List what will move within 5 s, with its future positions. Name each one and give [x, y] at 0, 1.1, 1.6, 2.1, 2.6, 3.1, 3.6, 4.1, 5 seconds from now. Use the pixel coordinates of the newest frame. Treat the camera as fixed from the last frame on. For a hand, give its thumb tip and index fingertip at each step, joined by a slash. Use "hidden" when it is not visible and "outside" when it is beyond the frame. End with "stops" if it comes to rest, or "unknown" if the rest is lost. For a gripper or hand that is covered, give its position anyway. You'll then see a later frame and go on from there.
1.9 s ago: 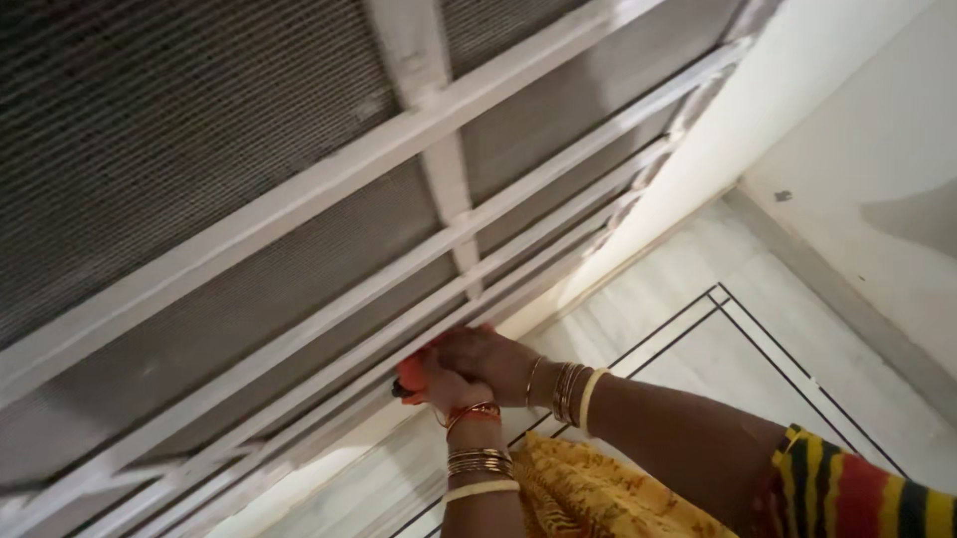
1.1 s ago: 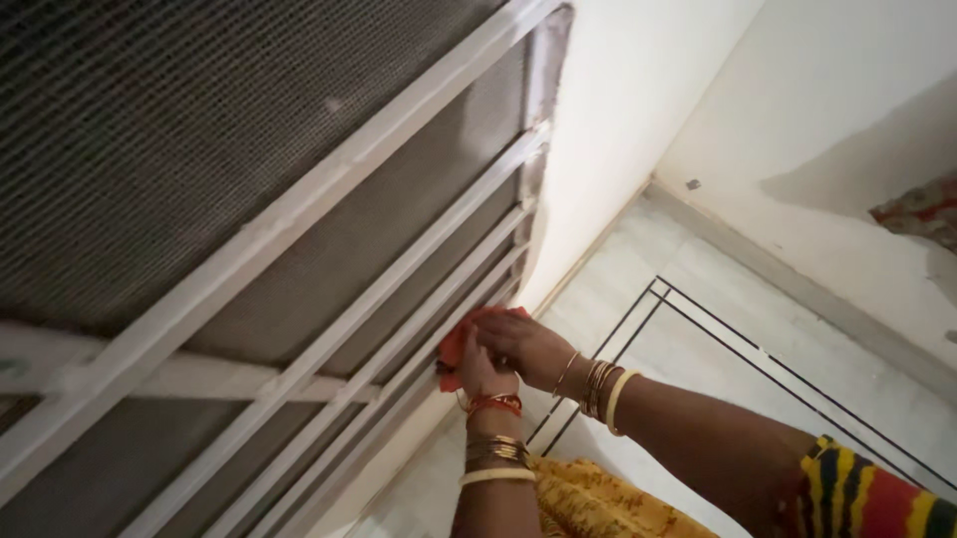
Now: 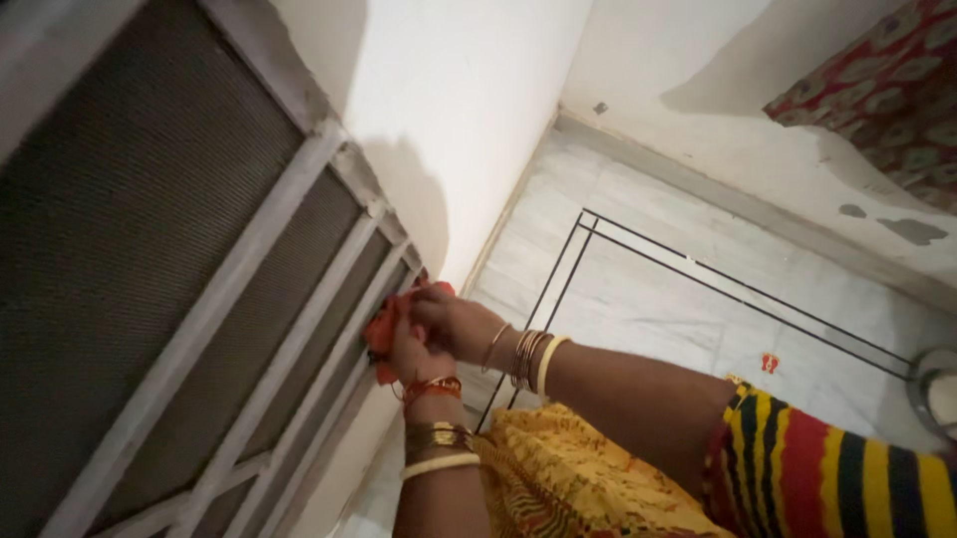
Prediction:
orange-red cleaning cloth: [392, 324] [409, 326] [422, 318] [420, 345] [431, 316] [374, 406] [375, 374] [350, 444] [287, 501]
left hand: [406, 304]/[418, 291] [419, 307]/[427, 306] [430, 303]/[421, 303] [426, 363]/[411, 355] [428, 312]/[408, 304] [341, 423]/[340, 413] [366, 416]/[363, 404] [326, 507]/[335, 486] outside
right hand: [424, 340]/[408, 314] [421, 347]/[416, 316] [437, 333]/[426, 297] [430, 388]/[425, 371] [431, 337]/[421, 304] [377, 450]/[357, 431] [385, 382]/[388, 372] [355, 482]/[334, 451] outside

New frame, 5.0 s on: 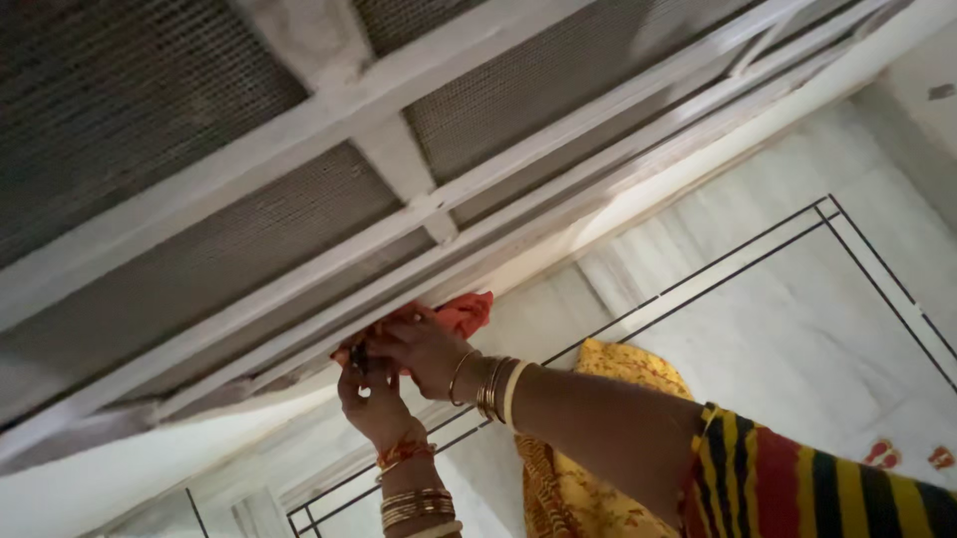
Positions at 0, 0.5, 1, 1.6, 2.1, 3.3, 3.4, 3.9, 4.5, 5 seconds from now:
orange-red cleaning cloth: [419, 321] [367, 350] [383, 357] [334, 377] [364, 361] [313, 378] [316, 376] [347, 368] [349, 364] [394, 327]
left hand: [375, 357]/[368, 365] [301, 401]/[288, 385] [362, 391]/[341, 384] [358, 393]/[329, 387] [369, 384]/[339, 378] [279, 413]/[278, 409] [279, 408]/[257, 399] [299, 402]/[312, 380] [347, 359]/[339, 345] [378, 341]/[382, 324]
right hand: [410, 371]/[368, 346] [337, 405]/[275, 393] [346, 412]/[313, 400] [337, 408]/[307, 402] [359, 412]/[337, 406] [298, 438]/[258, 429] [301, 427]/[272, 412] [351, 427]/[296, 410] [373, 383]/[341, 367] [406, 355]/[389, 331]

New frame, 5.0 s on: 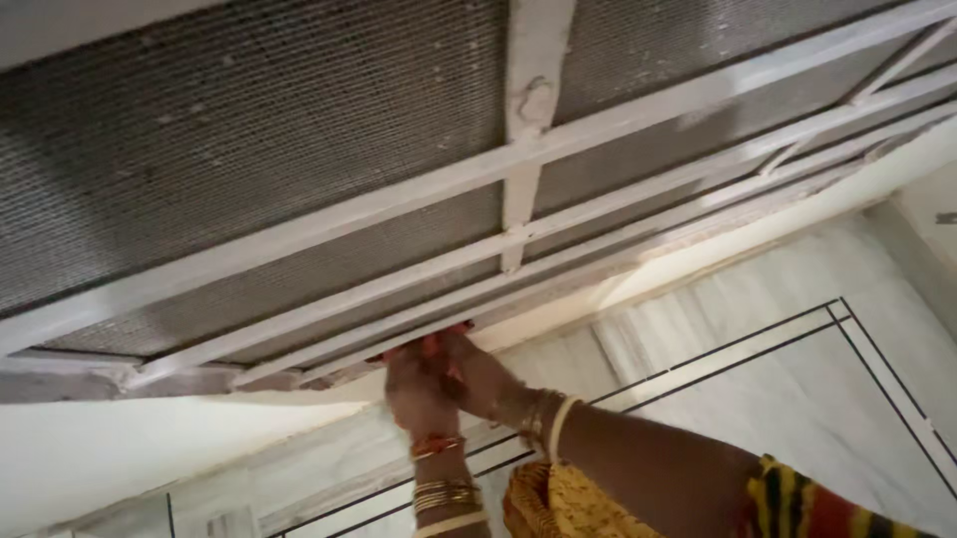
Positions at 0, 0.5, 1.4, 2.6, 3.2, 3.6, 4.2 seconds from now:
orange-red cleaning cloth: [429, 345] [426, 355] [399, 369] [408, 367] [480, 347] [512, 331] [546, 343]
left hand: [411, 356]/[417, 340] [404, 354]/[414, 343] [374, 365]/[377, 352] [421, 363]/[399, 354] [511, 335]/[493, 327] [480, 341]/[473, 335] [505, 339]/[510, 320]
right hand: [437, 374]/[425, 348] [434, 334]/[427, 326] [398, 391]/[388, 397] [433, 399]/[411, 375] [524, 369]/[506, 351] [504, 361]/[477, 354] [553, 337]/[553, 312]

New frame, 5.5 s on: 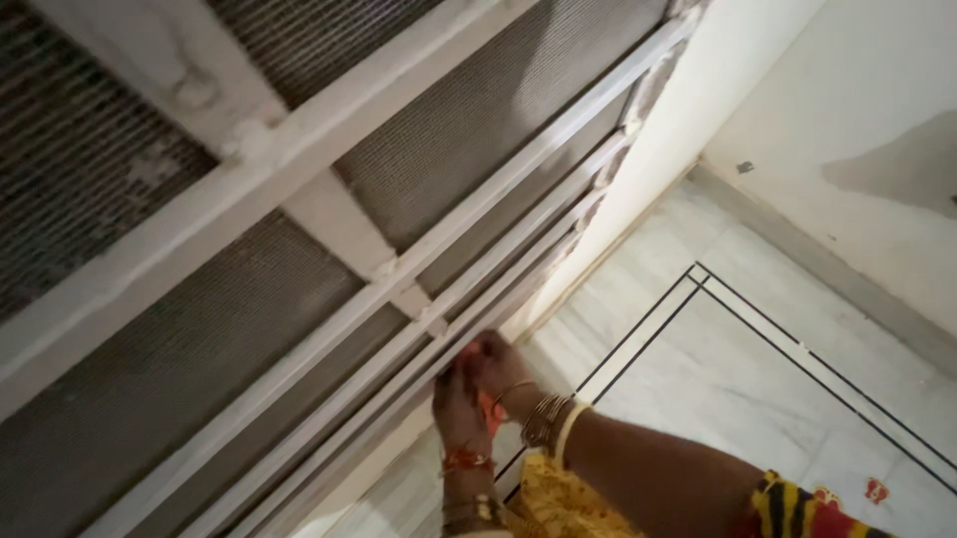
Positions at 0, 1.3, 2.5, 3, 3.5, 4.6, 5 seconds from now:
orange-red cleaning cloth: [477, 374] [519, 334] [540, 326] [555, 297] [528, 346] [552, 326] [557, 307]
left hand: [455, 361]/[458, 349] [512, 319]/[512, 308] [508, 341]/[505, 326] [532, 317]/[534, 303] [560, 316]/[546, 293] [538, 339]/[533, 292] [537, 337]/[533, 291]
right hand: [469, 352]/[471, 341] [511, 321]/[516, 297] [501, 341]/[501, 329] [531, 320]/[533, 301] [552, 302]/[557, 273] [559, 285]/[551, 283] [572, 279]/[555, 272]

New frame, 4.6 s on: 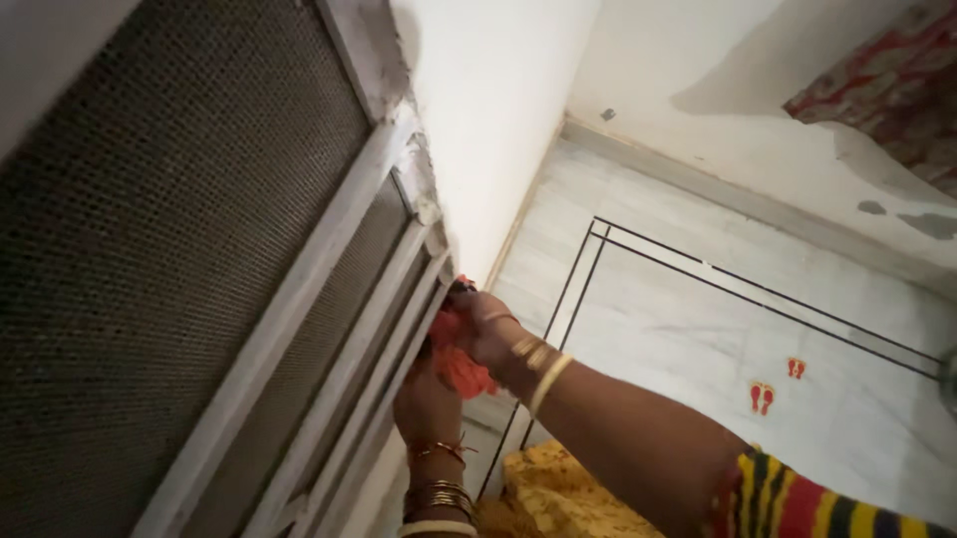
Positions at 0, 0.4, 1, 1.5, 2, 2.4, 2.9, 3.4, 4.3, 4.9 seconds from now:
orange-red cleaning cloth: [458, 347] [455, 327] [463, 321] [463, 313] [469, 310] [481, 292] [477, 293] [480, 291] [456, 303] [472, 289]
left hand: [446, 369]/[422, 324] [443, 367]/[422, 323] [448, 370]/[431, 329] [451, 365]/[437, 321] [452, 358]/[438, 315] [454, 348]/[436, 304] [449, 343]/[438, 309] [455, 348]/[439, 295] [455, 348]/[442, 316] [464, 338]/[448, 320]
right hand: [453, 299]/[444, 300] [461, 291]/[443, 290] [465, 292]/[471, 277] [458, 301]/[477, 283] [460, 295]/[473, 290] [449, 326]/[447, 299] [448, 328]/[458, 306] [456, 322]/[464, 277] [457, 299]/[456, 285] [461, 283]/[463, 277]

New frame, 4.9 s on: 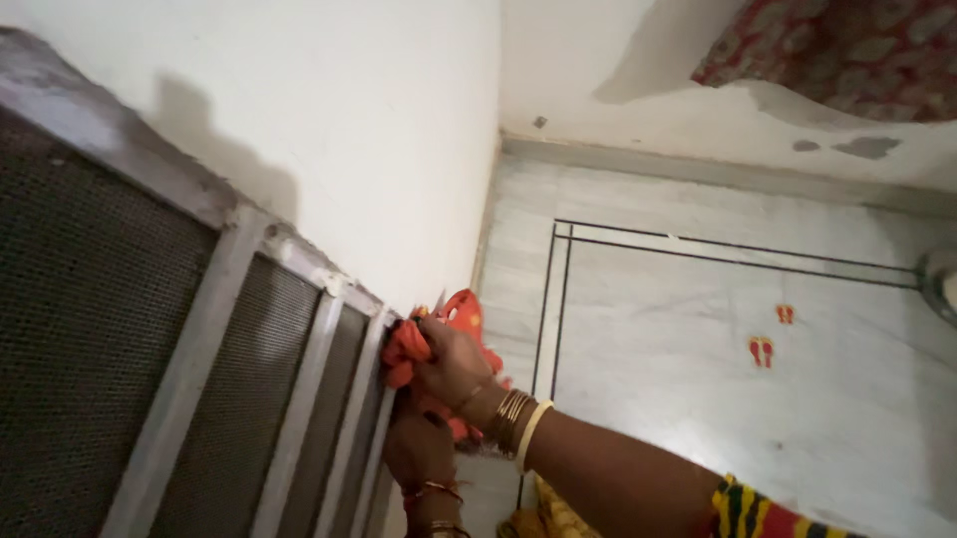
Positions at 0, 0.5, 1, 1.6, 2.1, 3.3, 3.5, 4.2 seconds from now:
orange-red cleaning cloth: [426, 351] [411, 356] [408, 357] [388, 327] [394, 347] [340, 389] [322, 367] [314, 349]
left hand: [437, 398]/[417, 384] [432, 393]/[407, 350] [416, 316]/[395, 319] [404, 322]/[407, 300] [401, 377]/[402, 363] [300, 360]/[295, 338] [304, 360]/[279, 328] [306, 350]/[286, 328]
right hand: [413, 348]/[414, 341] [399, 347]/[410, 332] [397, 349]/[394, 317] [385, 324]/[392, 308] [367, 344]/[381, 319] [270, 351]/[295, 334] [300, 356]/[317, 342] [291, 336]/[321, 322]

